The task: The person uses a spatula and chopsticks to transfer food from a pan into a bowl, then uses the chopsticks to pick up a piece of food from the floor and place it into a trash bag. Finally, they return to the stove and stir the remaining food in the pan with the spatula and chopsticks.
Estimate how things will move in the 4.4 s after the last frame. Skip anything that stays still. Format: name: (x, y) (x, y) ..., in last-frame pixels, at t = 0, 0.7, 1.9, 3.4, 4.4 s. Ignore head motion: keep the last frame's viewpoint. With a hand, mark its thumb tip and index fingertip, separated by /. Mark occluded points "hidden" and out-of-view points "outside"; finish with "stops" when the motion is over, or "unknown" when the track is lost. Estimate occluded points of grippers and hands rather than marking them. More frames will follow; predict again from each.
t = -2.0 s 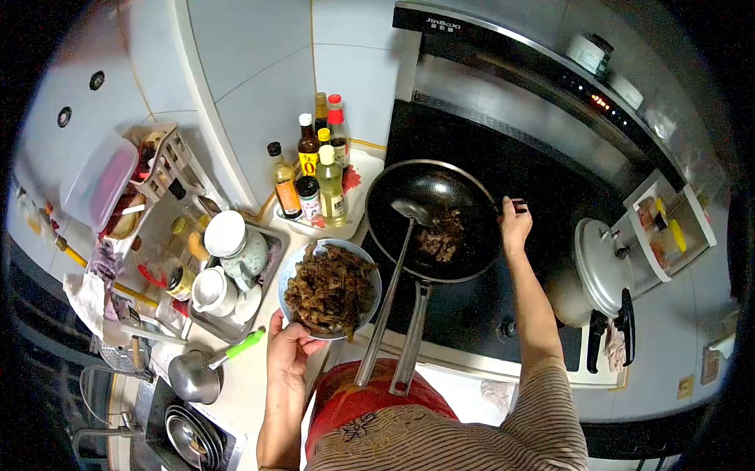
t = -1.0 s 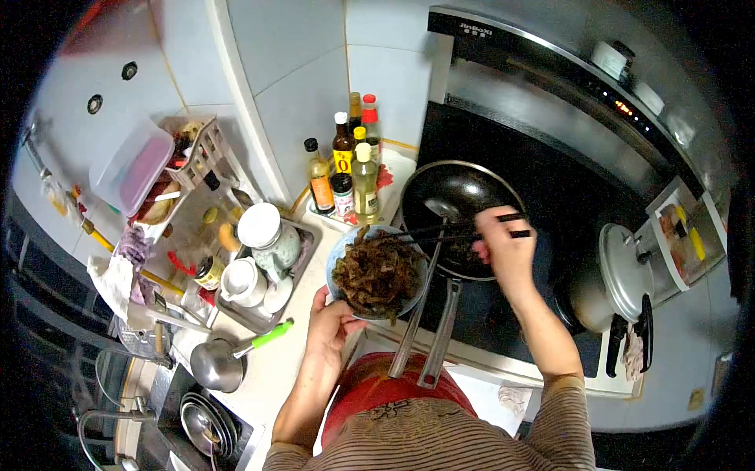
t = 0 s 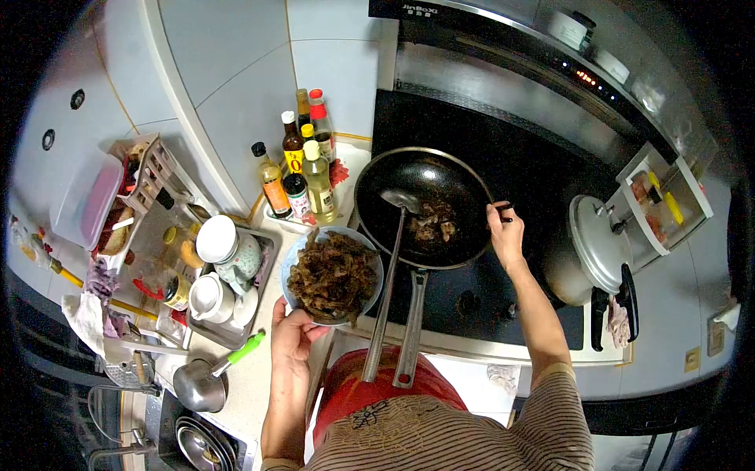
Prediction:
light blue bowl of fried food: (333, 276) (321, 299) (298, 307) stops
long metal ladle spatula: (389, 280) (389, 280) (389, 280) (351, 277) (345, 269)
small heap of fried food bits: (433, 224) (437, 223) (424, 240) (424, 224) (426, 222)
left hand: (307, 317)/(296, 292) (303, 334)/(290, 315) (298, 357)/(294, 344) (322, 325)/(333, 306) (318, 320)/(326, 301)
right hand: (489, 207)/(492, 218) (492, 212)/(494, 221) (484, 204)/(487, 205) (487, 217)/(491, 224) (483, 186)/(482, 198)

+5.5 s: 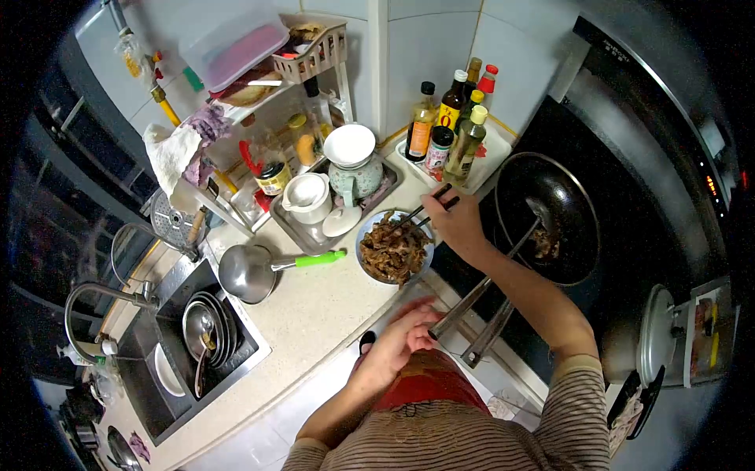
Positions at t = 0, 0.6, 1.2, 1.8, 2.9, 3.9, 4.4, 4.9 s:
long metal ladle spatula: (495, 271) (480, 241) (475, 238) (488, 261) (476, 231) (494, 264) (483, 244) (482, 243)
pair of black chopsticks: (425, 210) (599, 233) (582, 232) (478, 209) (576, 222) (433, 212) (593, 245) (583, 244)
left hand: (426, 312)/(433, 302) (460, 288)/(467, 267) (446, 273)/(456, 257) (461, 290)/(462, 269) (444, 270)/(456, 256) (464, 305)/(467, 282) (456, 291)/(463, 273) (455, 286)/(462, 271)
right hand: (425, 197)/(432, 205) (618, 224)/(614, 231) (600, 224)/(596, 233) (503, 193)/(500, 197) (594, 211)/(592, 219) (439, 201)/(441, 209) (611, 243)/(611, 250) (596, 246)/(596, 253)

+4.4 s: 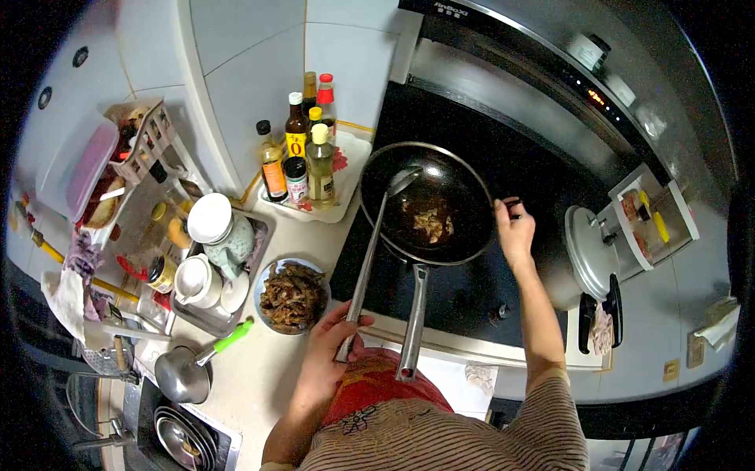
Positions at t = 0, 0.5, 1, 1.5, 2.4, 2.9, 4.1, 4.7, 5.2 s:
long metal ladle spatula: (368, 261) (369, 259) (367, 258) (367, 256) (370, 261) (373, 261) (387, 267) stops
pair of black chopsticks: (481, 212) (471, 213) (458, 210) (444, 211) (463, 223) (458, 226) (494, 231) (455, 227) outside
left hand: (354, 327)/(355, 306) (352, 321)/(355, 301) (351, 319)/(355, 299) (345, 320)/(349, 301) (354, 320)/(357, 299) (356, 321)/(359, 300) (352, 328)/(358, 310) (344, 399)/(340, 385) outside
right hand: (500, 202)/(504, 207) (486, 210)/(488, 216) (468, 196)/(466, 205) (453, 199)/(455, 208) (489, 211)/(487, 222) (477, 214)/(478, 224) (528, 223)/(523, 225) (485, 218)/(481, 222) outside

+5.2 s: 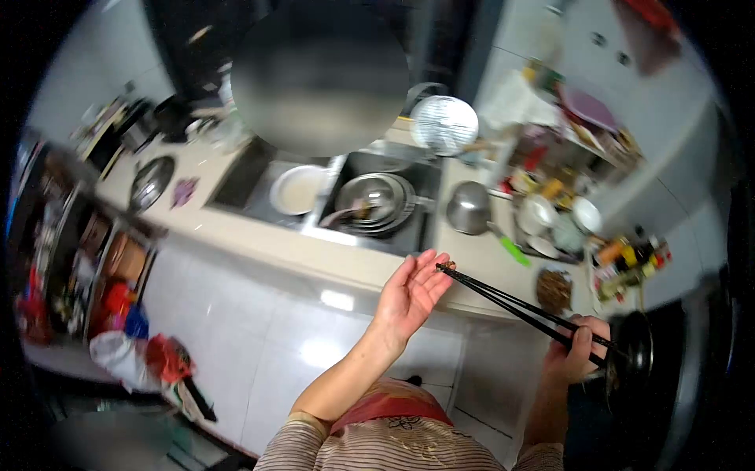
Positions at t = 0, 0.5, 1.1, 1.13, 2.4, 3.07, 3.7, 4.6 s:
long metal ladle spatula: (606, 345) (606, 345) (606, 345) (606, 345) (606, 345) (606, 345) (614, 351) (614, 331)
pair of black chopsticks: (525, 310) (122, 308) (107, 346) (109, 346) outside outside (624, 421) (637, 402)
small brown food scrap: (447, 266) (106, 330) (107, 359) (110, 359) hidden hidden hidden hidden
small heap of fried food bits: (608, 378) (608, 378) (608, 378) (608, 378) (608, 378) (608, 378) (614, 374) (622, 367)
left hand: (410, 257)/(432, 253) (136, 342)/(139, 329) (130, 409)/(130, 403) (131, 410)/(131, 405) outside (507, 415)/(511, 415) (595, 343)/(599, 332) (608, 328)/(607, 329)
right hand: (587, 329)/(569, 328) (121, 285)/(125, 286) (104, 340)/(107, 340) (106, 341)/(109, 341) outside outside (624, 426)/(621, 430) (645, 412)/(638, 418)

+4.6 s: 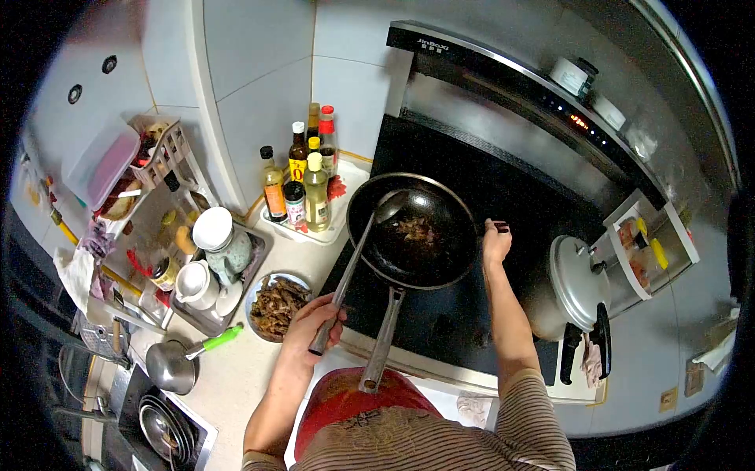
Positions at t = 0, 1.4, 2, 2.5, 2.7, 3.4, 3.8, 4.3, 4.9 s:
long metal ladle spatula: (349, 268) (336, 276) (340, 272) (336, 277) (332, 278) (337, 278) (340, 279) (330, 279) (338, 285)
pair of black chopsticks: (470, 226) (468, 225) (472, 223) (435, 216) (444, 216) (458, 222) (442, 220) (459, 227) (465, 232)
left hand: (330, 305)/(336, 296) (320, 316)/(327, 309) (319, 312)/(327, 302) (319, 321)/(327, 310) (315, 324)/(323, 314) (320, 324)/(326, 312) (321, 327)/(327, 316) (311, 330)/(316, 317) (319, 331)/(326, 319)
right hand: (490, 219)/(491, 228) (488, 216)/(487, 223) (492, 212)/(491, 219) (446, 208)/(449, 213) (461, 206)/(460, 214) (471, 211)/(470, 217) (457, 210)/(455, 217) (473, 217)/(472, 224) (481, 223)/(479, 231)

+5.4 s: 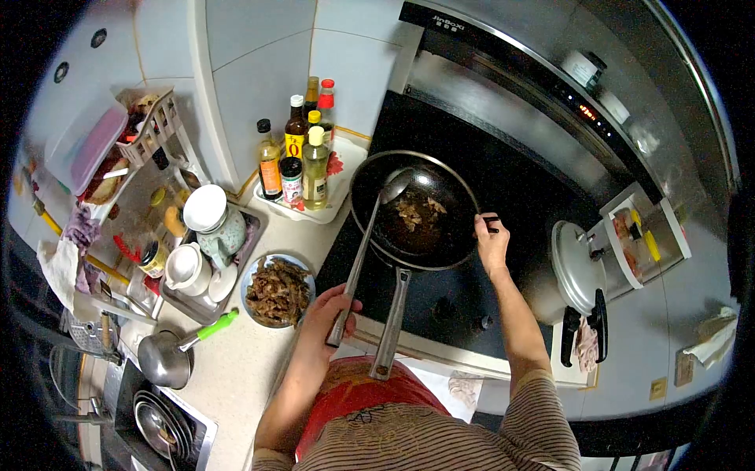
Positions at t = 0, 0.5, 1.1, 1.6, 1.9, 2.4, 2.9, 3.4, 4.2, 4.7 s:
long metal ladle spatula: (359, 258) (371, 241) (379, 243) stops
pair of black chopsticks: (465, 220) (483, 219) (483, 217) (489, 228) (488, 237) (487, 242) (403, 223) (260, 271) (483, 271) (501, 290)
small white lid: (223, 283) (223, 283) (223, 283) (223, 283) (223, 283) (223, 283) (223, 283) (223, 283) (214, 277) (186, 259)
small heap of fried food bits: (418, 212) (420, 213) (427, 223) stops
left hand: (343, 296)/(346, 286) (356, 275)/(359, 267) (364, 272)/(364, 261) (361, 270)/(366, 261) (350, 278)/(356, 271) (287, 348)/(291, 345) (159, 370)/(149, 342) outside (220, 273)/(217, 269) (191, 283)/(194, 279)
right hand: (479, 216)/(477, 222) (503, 209)/(502, 217) (503, 209)/(501, 215) (508, 222)/(505, 230) (515, 233)/(511, 238) (518, 236)/(511, 245) (448, 199)/(445, 205) (254, 260)/(263, 261) (525, 274)/(522, 274) (526, 298)/(525, 298)

